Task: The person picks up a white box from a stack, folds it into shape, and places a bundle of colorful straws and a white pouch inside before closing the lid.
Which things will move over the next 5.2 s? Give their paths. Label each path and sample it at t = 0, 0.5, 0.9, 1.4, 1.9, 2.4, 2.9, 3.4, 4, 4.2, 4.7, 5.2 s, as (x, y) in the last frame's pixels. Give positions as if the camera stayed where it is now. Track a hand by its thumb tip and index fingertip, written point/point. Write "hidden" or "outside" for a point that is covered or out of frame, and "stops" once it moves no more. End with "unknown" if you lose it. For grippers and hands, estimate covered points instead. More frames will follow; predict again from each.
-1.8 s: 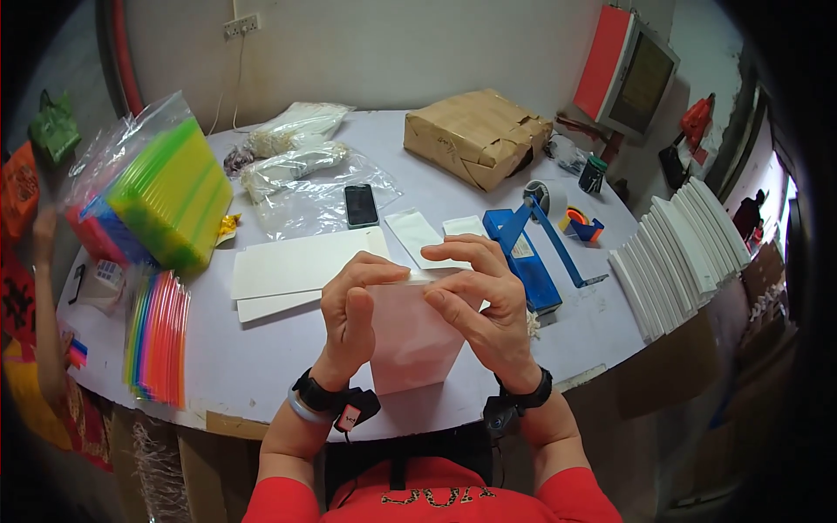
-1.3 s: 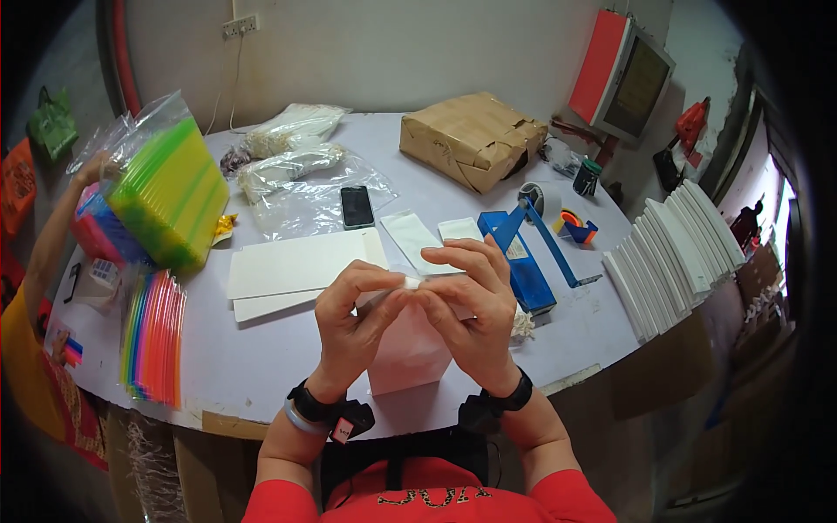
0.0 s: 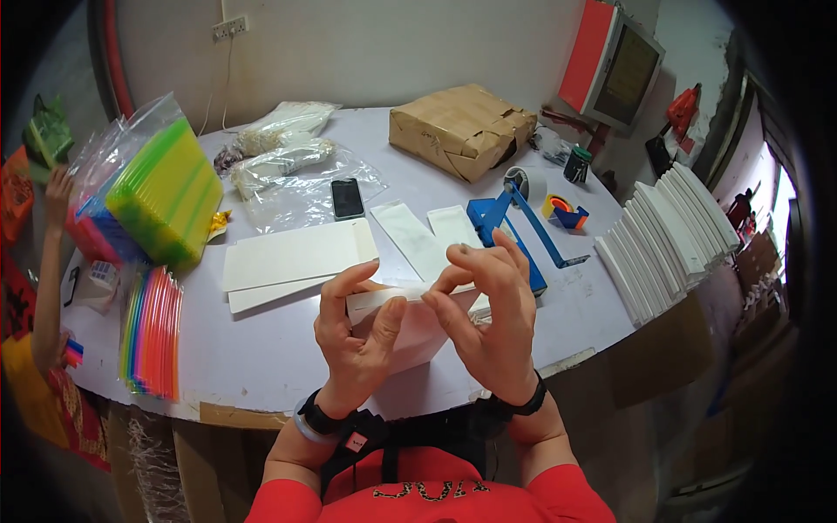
white cardboard box: (413, 327) (414, 329) (419, 331) (365, 322) (346, 379) (353, 384) (349, 387) (352, 380) (347, 395) stops
pack of colorful straws: (153, 332) (153, 332) (153, 332) (153, 332) (153, 332) (153, 332) (146, 335) (144, 314) (549, 382) (567, 414) (563, 391) (533, 365)
white drawstring pouch: (412, 242) (412, 242) (412, 242) (412, 242) (412, 242) (412, 242) (412, 242) (412, 242) (412, 242) (395, 253) (429, 244) (458, 319)
left hand: (403, 302)/(370, 264) (401, 308)/(381, 270) (399, 323)/(400, 298) (331, 308)/(325, 291) (223, 349)/(234, 317) (245, 287)/(233, 268) (142, 307)/(131, 299) (123, 319)/(121, 321) (385, 216)/(383, 209) (370, 209)/(371, 199) (388, 193)/(378, 192) (396, 300)/(392, 289)
right hand: (433, 294)/(450, 249) (433, 281)/(437, 233) (442, 282)/(445, 239) (416, 331)/(412, 306) (339, 406)/(332, 390) (399, 394)/(396, 380) (484, 354)/(482, 349) (444, 363)/(443, 350) (532, 394)/(523, 377) (556, 425)/(549, 411) (548, 399)/(534, 387) (453, 369)/(451, 348)

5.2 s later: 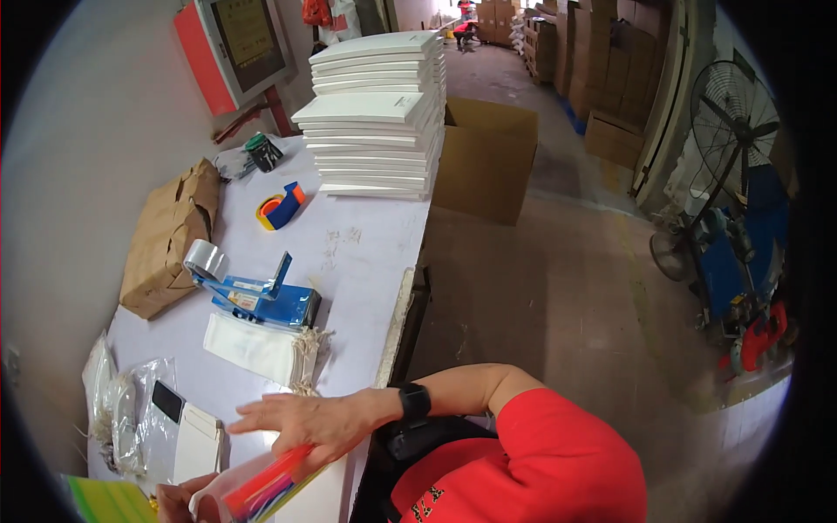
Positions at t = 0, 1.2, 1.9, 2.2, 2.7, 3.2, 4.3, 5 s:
pack of colorful straws: (272, 484) (285, 481) (278, 489) (280, 488) (272, 487) (303, 483) (304, 477) (347, 420)
white drawstring pouch: (216, 497) (237, 497) (240, 498) (249, 494) (258, 488) (259, 512) (260, 502) (290, 438)
left hand: (205, 500)/(200, 493) (242, 518)/(235, 513) (236, 510)/(230, 510) (234, 492)/(218, 481) (267, 495)/(249, 477) (270, 506)/(255, 484) (276, 498)/(250, 472) (350, 515)/(292, 486)
right hand: (298, 474)/(281, 463) (309, 462)/(300, 455) (295, 471)/(293, 461) (298, 468)/(293, 462) (297, 463)/(292, 458) (289, 478)/(263, 455) (276, 482)/(278, 459) (308, 420)/(318, 398)

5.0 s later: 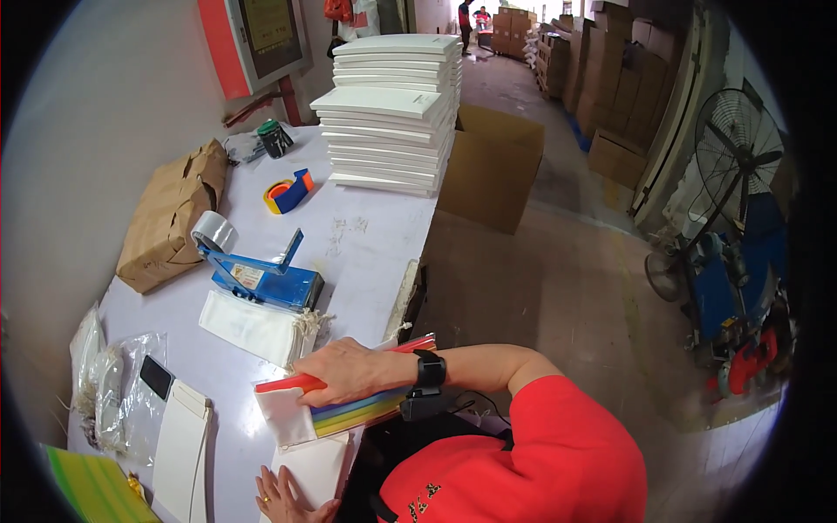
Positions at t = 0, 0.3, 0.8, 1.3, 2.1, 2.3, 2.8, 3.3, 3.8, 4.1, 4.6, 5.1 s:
white cardboard box: (311, 481) (314, 481) (308, 481) (303, 482) (287, 492) (282, 484) (282, 478) (259, 489) (276, 478) stops
pack of colorful straws: (351, 396) (348, 401) (348, 405) (348, 401) (378, 391) (362, 399) (364, 396) (291, 324) (132, 386) (125, 450) (168, 468) (182, 466)
white drawstring pouch: (286, 416) (286, 419) (288, 424) (289, 420) (338, 400) (318, 409) (314, 430) hidden hidden hidden hidden hidden
right hand: (306, 399)/(316, 378) (306, 403)/(316, 383) (307, 409)/(320, 388) (310, 404)/(320, 383) (347, 379)/(357, 363) (324, 389)/(337, 370) (322, 416)/(328, 399) (247, 464)/(225, 446) unknown

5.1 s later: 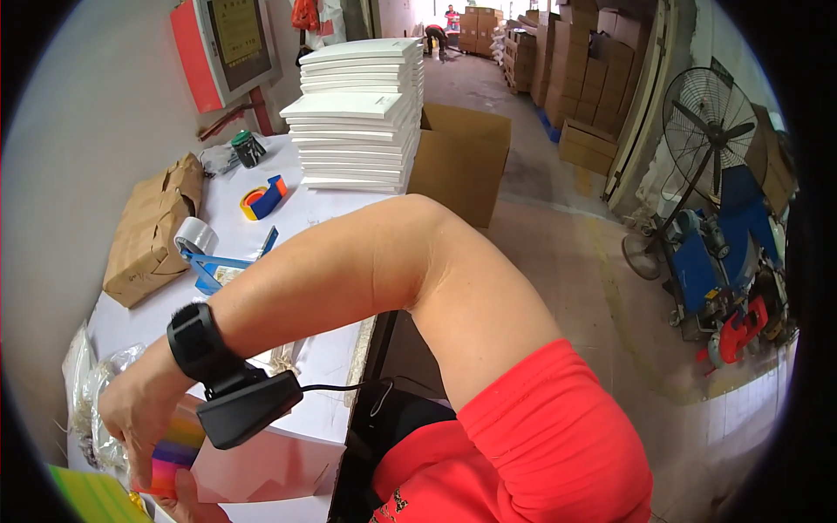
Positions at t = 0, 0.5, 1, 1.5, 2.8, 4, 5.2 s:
white cardboard box: (262, 471) (261, 470) (269, 464) (270, 462) (246, 450) (201, 466) (239, 453)
pack of colorful straws: (174, 455) (177, 477) hidden hidden hidden hidden hidden
white drawstring pouch: hidden hidden (164, 466) (169, 466) (155, 451) (178, 451) hidden
left hand: (169, 466)/(152, 447) (167, 468)/(138, 463) (156, 477)/(162, 471) (164, 479)/(166, 472) (149, 474)/(144, 469) (170, 473)/(168, 475) (193, 454)/(178, 444)
right hand: (153, 484)/(153, 452) (171, 462)/(167, 437) (188, 447)/(184, 423) (192, 448)/(188, 423) (178, 450)/(173, 419) (191, 425)/(185, 412) (183, 424)/(163, 429)

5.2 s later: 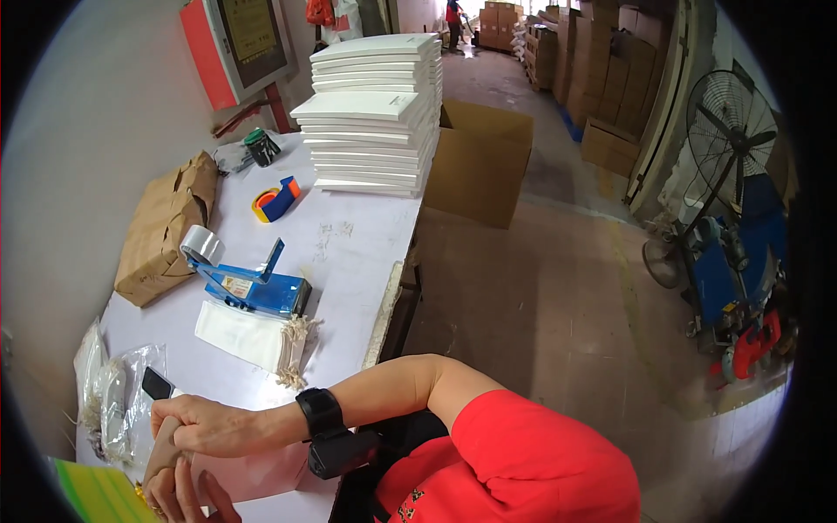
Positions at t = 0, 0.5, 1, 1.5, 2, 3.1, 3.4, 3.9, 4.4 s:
white cardboard box: (238, 473) (234, 475) (237, 476) (236, 476) (234, 475) (211, 481) (220, 469) (241, 472) (245, 476)
left hand: (193, 475)/(179, 465) (166, 504)/(159, 497) (163, 513)/(162, 501) (156, 509)/(149, 504) (157, 501)/(154, 491) (176, 488)/(172, 491) (183, 499)/(181, 492) (173, 502)/(165, 495) (195, 501)/(194, 491)
right hand: (184, 444)/(166, 446) (194, 448)/(174, 450) (196, 447)/(176, 450) (196, 448)/(178, 449) (193, 446)/(176, 448) (209, 439)/(188, 427) (198, 403)/(190, 419) (206, 459)/(188, 453) (222, 469)/(217, 468)

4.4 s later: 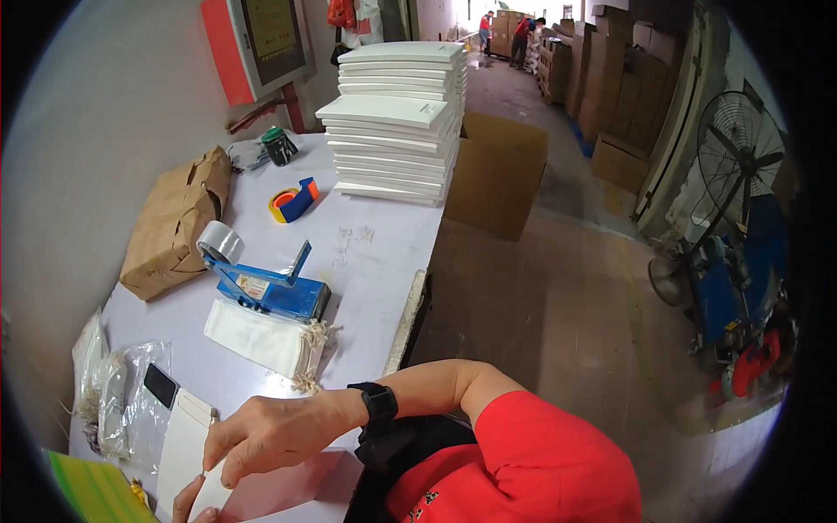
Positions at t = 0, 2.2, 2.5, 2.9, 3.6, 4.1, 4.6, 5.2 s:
white cardboard box: (268, 486) (271, 487) (272, 487) (266, 483) (233, 503) (234, 507) (237, 503) (230, 506)
left hand: (210, 511)/(209, 500) (193, 515)/(187, 499) (194, 513)/(185, 504) (187, 505)/(179, 499) outside/(213, 515) outside/(220, 521) outside/(213, 515) (238, 505)/(193, 505)
right hand: (247, 480)/(241, 479) (231, 488)/(223, 469) (232, 486)/(232, 465) (225, 480)/(224, 459) (280, 502)/(244, 482) (271, 501)/(240, 482) (263, 498)/(241, 476) (203, 497)/(197, 486)

